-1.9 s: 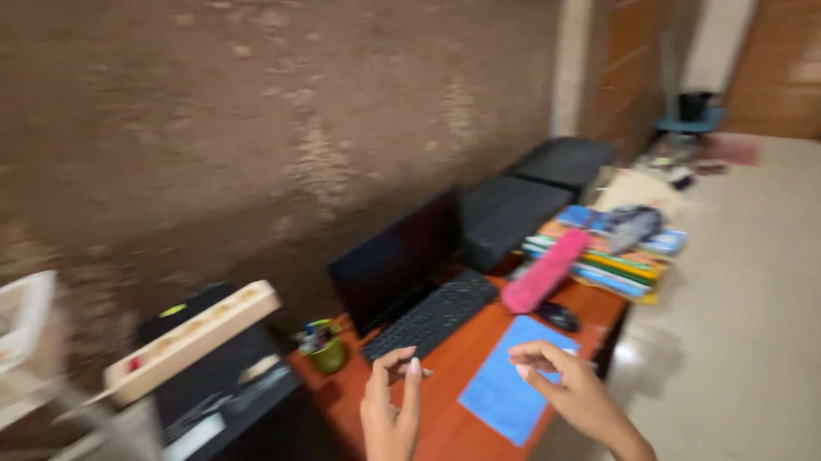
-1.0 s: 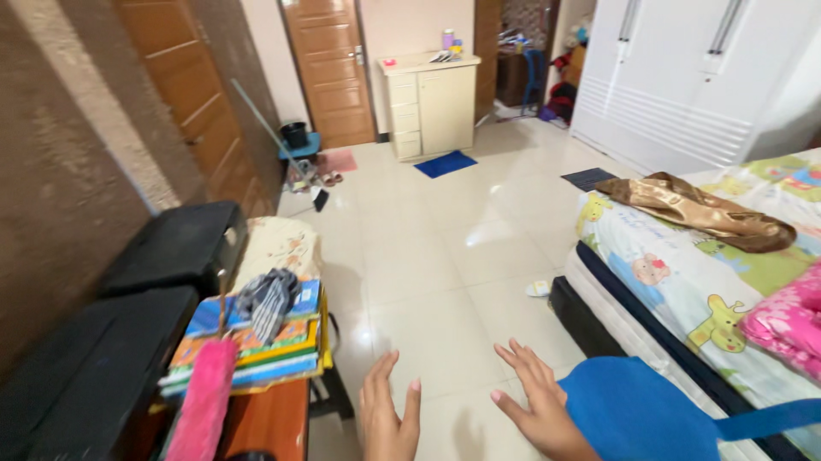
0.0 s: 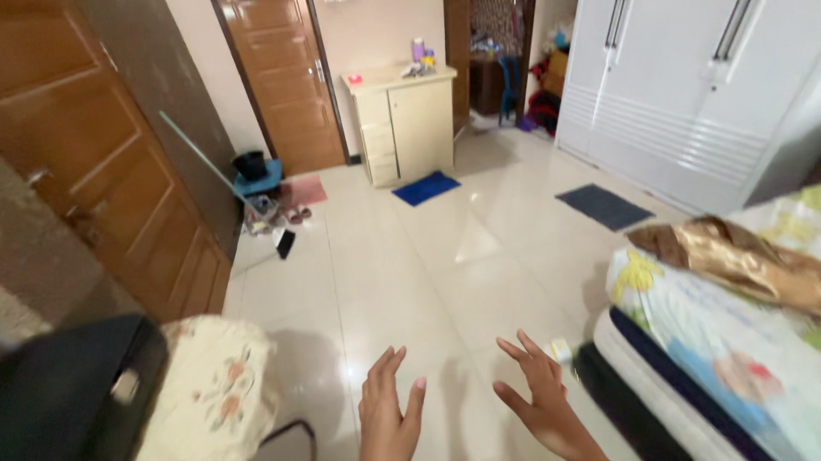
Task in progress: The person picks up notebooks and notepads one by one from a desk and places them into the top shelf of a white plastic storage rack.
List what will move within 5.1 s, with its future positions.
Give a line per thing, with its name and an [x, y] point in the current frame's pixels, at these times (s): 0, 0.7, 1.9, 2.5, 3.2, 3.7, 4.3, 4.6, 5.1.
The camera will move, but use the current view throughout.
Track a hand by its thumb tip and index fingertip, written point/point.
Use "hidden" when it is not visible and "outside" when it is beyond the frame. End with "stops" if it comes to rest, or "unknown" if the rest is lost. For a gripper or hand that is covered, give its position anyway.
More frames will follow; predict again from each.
left hand: [421, 380]/[400, 349] [424, 273]/[407, 256] [404, 176]/[393, 167] [404, 153]/[393, 143] [378, 140]/[368, 131] [390, 123]/[380, 115] [400, 109]/[392, 103] [399, 101]/[394, 96] [396, 105]/[391, 104]
right hand: [496, 389]/[498, 343] [473, 281]/[478, 253] [435, 179]/[440, 163] [423, 156]/[428, 141] [400, 137]/[406, 124] [408, 121]/[413, 111] [420, 108]/[427, 101] [415, 102]/[421, 94] [411, 106]/[417, 100]

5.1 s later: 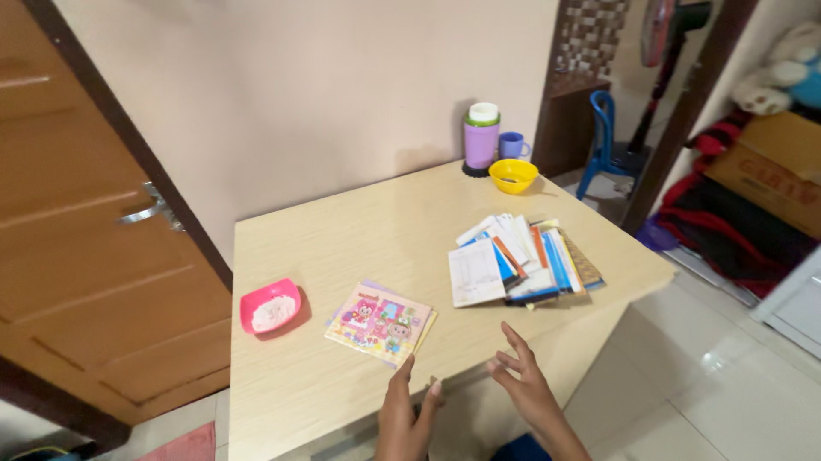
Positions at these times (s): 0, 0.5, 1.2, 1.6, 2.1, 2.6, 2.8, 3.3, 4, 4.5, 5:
white notepad: [476, 273] [478, 280] [399, 306] [395, 381] [411, 458] outside outside hidden hidden hidden hidden
left hand: [435, 386]/[410, 355] [437, 339]/[417, 319] [377, 335]/[370, 336] [334, 408]/[335, 383] outside outside outside unknown
right hand: [490, 367]/[505, 325] [472, 322]/[491, 301] [425, 321]/[414, 280] [386, 368]/[360, 357] [375, 418]/[332, 398] outside outside unknown

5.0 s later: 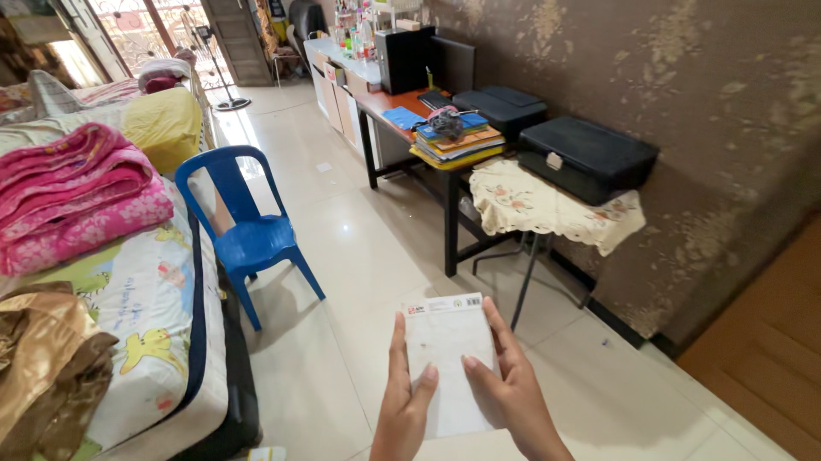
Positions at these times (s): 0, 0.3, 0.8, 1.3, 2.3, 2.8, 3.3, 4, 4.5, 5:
white notepad: [450, 365] [434, 294] [434, 208] [394, 164] [360, 105] [356, 97] [339, 83] [360, 60] [370, 34] [409, 17]
left hand: [434, 368]/[401, 316] [421, 297]/[394, 261] [423, 210]/[404, 187] [384, 168]/[369, 152] [354, 107]/[344, 96] [349, 98]/[341, 91] [332, 84]/[328, 76] [354, 58]/[353, 51] [364, 32]/[367, 25] [409, 17]/[412, 10]
right hand: [465, 360]/[486, 304] [444, 284]/[458, 247] [441, 202]/[452, 179] [399, 158]/[408, 141] [365, 100]/[372, 89] [360, 93]/[366, 85] [342, 79]/[351, 74] [364, 58]/[374, 52] [374, 36]/[382, 28] [407, 15]/[412, 10]

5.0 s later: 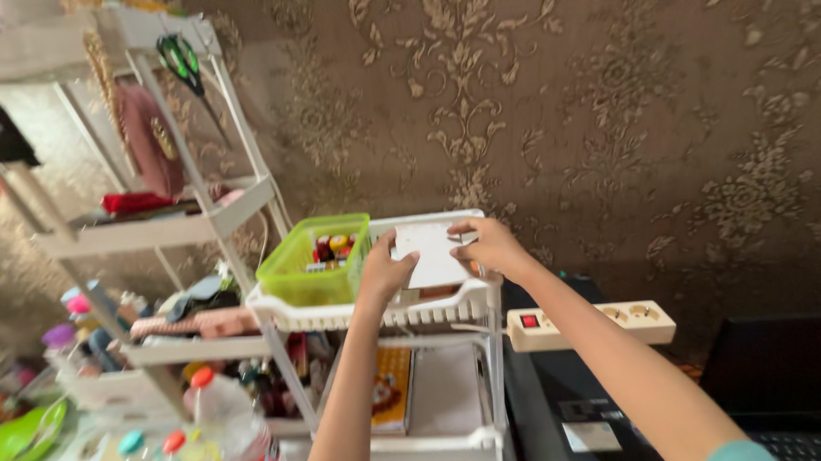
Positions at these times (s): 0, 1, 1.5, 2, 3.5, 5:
white notepad: [430, 255] [446, 266] [450, 267] [457, 266] hidden hidden
left hand: [415, 253]/[393, 229] [439, 299]/[422, 280] [442, 301]/[438, 254] [443, 302]/[436, 257] unknown
right hand: [453, 254]/[450, 234] [466, 254]/[453, 249] [470, 251]/[454, 248] [485, 216]/[470, 209] unknown

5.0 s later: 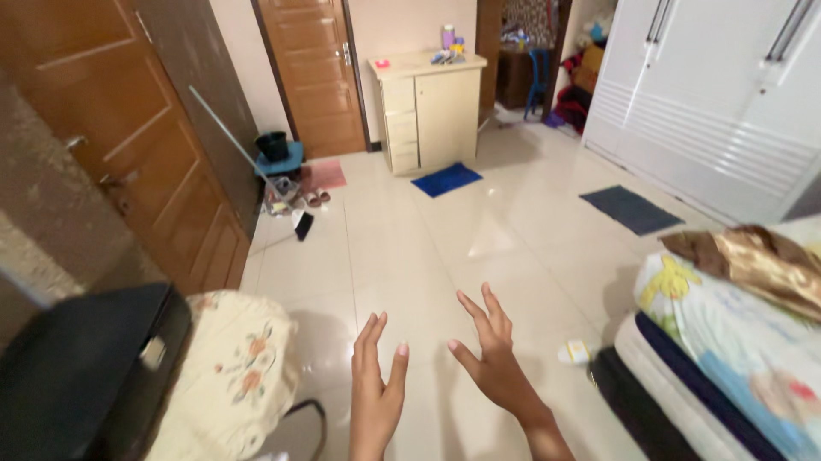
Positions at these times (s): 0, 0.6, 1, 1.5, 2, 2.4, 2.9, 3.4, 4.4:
left hand: [402, 345]/[381, 314] [434, 249]/[417, 232] [413, 209]/[397, 197] [388, 185]/[376, 173] [397, 159]/[385, 149] [408, 135]/[397, 125] [406, 125]/[398, 116] [394, 112]/[387, 106] [417, 95]/[410, 90]
right hand: [449, 347]/[458, 296] [470, 263]/[477, 231] [443, 224]/[449, 199] [412, 191]/[420, 171] [417, 165]/[423, 147] [423, 141]/[428, 124] [416, 130]/[422, 115] [408, 118]/[413, 104] [427, 102]/[431, 90]

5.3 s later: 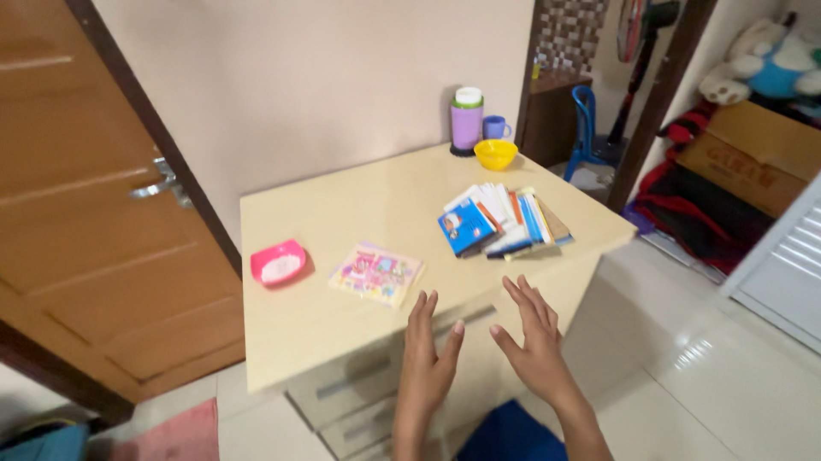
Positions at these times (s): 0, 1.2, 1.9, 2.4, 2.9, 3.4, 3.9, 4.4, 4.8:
blue Forte notepad: [466, 227] [466, 230] [437, 210] [421, 232] [361, 342] outside outside hidden hidden
left hand: [458, 328]/[430, 294] [442, 253]/[434, 253] [420, 220]/[394, 212] [434, 264]/[361, 247] [357, 383]/[302, 389] outside outside unknown
right hand: [492, 331]/[507, 282] [486, 226]/[483, 219] [450, 199]/[435, 199] [423, 216]/[400, 220] [369, 285]/[355, 319] [316, 426]/outside outside unknown

